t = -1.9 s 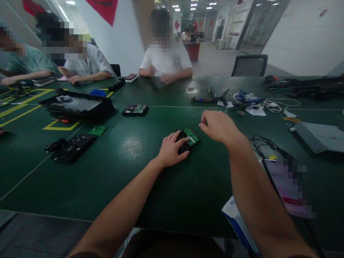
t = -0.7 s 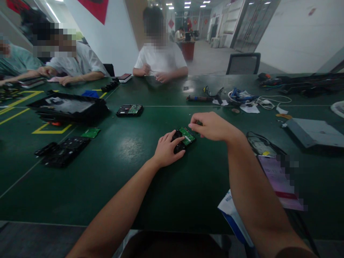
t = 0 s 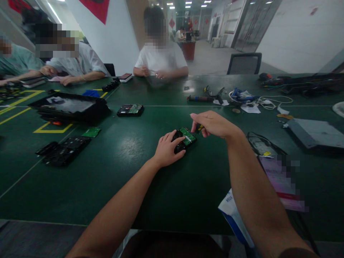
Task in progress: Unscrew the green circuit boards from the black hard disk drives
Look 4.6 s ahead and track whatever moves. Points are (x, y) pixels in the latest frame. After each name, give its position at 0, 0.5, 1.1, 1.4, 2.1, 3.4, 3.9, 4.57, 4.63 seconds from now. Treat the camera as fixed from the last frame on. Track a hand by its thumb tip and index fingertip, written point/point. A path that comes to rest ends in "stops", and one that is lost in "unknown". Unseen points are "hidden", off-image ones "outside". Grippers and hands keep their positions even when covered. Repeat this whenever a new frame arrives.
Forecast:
black and yellow screwdriver: (199, 128) (195, 128) (196, 127) (195, 126) (198, 127) (194, 124) (199, 126) stops
right hand: (190, 115)/(195, 131) (190, 119)/(188, 129) (192, 117)/(189, 126) (192, 115)/(188, 122) (193, 113)/(190, 122) (191, 111)/(189, 120) (192, 115)/(194, 120) stops

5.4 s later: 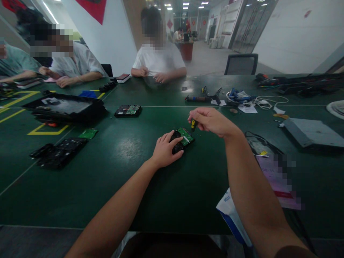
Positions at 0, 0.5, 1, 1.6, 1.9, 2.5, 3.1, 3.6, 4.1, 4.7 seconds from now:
right hand: (189, 112)/(189, 121) (189, 113)/(188, 122) (187, 117)/(190, 120) (190, 115)/(186, 121) (188, 119)/(193, 121) (190, 115)/(189, 123) (189, 114)/(188, 122) stops

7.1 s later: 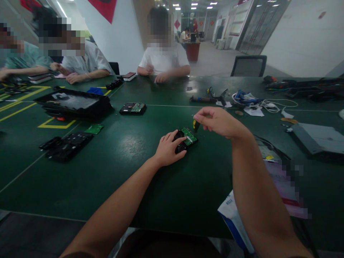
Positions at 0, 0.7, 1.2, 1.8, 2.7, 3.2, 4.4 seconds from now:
right hand: (193, 117)/(196, 121) (194, 116)/(191, 123) (196, 113)/(194, 120) (195, 117)/(197, 120) (193, 118)/(191, 123) (194, 120)/(192, 123) (197, 114)/(200, 115)

